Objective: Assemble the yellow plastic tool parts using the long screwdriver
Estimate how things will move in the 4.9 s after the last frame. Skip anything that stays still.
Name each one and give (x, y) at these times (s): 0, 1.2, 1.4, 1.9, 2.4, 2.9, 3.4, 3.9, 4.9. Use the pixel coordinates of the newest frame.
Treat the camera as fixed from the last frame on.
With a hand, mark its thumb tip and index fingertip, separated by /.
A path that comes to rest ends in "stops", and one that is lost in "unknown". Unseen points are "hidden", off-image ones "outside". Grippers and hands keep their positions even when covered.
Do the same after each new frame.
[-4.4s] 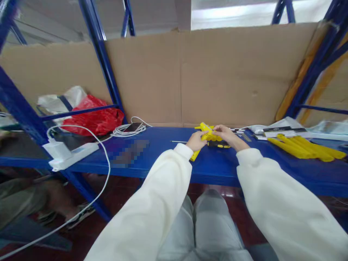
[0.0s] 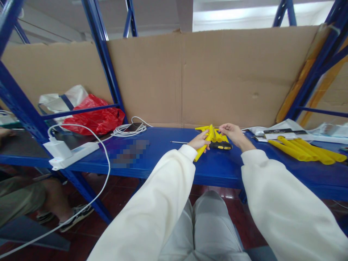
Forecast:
yellow plastic scraper tool: (206, 142) (205, 144) (205, 144) (205, 144) (205, 143) (203, 141) (196, 140) stops
long black and yellow screwdriver: (210, 145) (210, 145) (210, 145) (210, 145) (210, 145) (210, 145) (210, 144) (219, 129) (243, 129)
left hand: (211, 144)/(210, 127) (211, 144)/(211, 129) (212, 145)/(210, 129) (212, 145)/(211, 130) (212, 144)/(212, 130) (211, 138)/(208, 125) (202, 134)/(194, 126) (198, 137)/(193, 128) (201, 138)/(195, 129)
right hand: (214, 128)/(220, 129) (208, 132)/(214, 134) (207, 133)/(215, 135) (207, 131)/(216, 133) (209, 130)/(217, 133) (212, 131)/(219, 133) (216, 150)/(220, 144) (224, 121)/(235, 126) (263, 123)/(263, 124)

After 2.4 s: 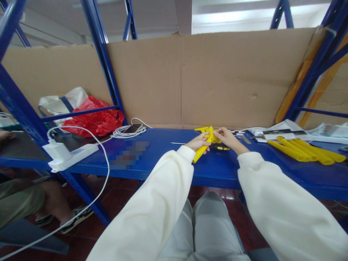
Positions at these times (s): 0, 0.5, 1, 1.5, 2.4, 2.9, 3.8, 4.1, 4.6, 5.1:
yellow plastic scraper tool: (205, 144) (203, 142) (196, 141) (195, 141) (195, 143) stops
long black and yellow screwdriver: (210, 146) (210, 146) (209, 145) (218, 130) (242, 129) (241, 129) (241, 129) (241, 129) (241, 129) hidden
left hand: (211, 144)/(211, 131) (211, 139)/(207, 126) (201, 135)/(194, 127) (198, 138)/(192, 129) (201, 139)/(194, 130) (201, 139)/(195, 130) (201, 139)/(196, 130) (200, 139)/(196, 130) stops
right hand: (208, 131)/(216, 133) (212, 131)/(219, 134) (216, 150)/(220, 145) (223, 121)/(234, 126) (262, 124)/(262, 125) stops

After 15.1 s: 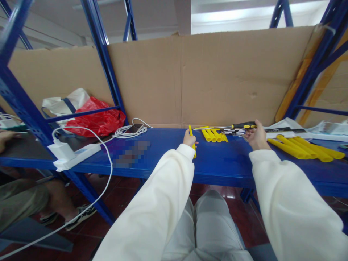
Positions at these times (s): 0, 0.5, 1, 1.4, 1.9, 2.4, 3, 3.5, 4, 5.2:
long black and yellow screwdriver: hidden (232, 127) (232, 127) (232, 127) hidden hidden (216, 142) stops

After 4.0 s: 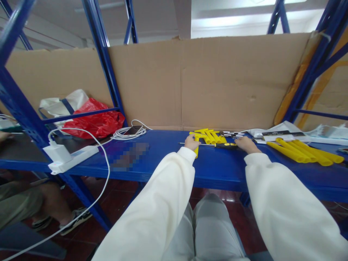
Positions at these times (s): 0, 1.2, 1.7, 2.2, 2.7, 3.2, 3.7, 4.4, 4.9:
yellow plastic scraper tool: hidden (197, 144) (198, 144) (198, 143) (196, 142) (188, 138) (184, 137) (178, 136) (178, 136)
black and white packaging card: hidden hidden hidden hidden (215, 124) (213, 124) (208, 128) (206, 135) (206, 135)

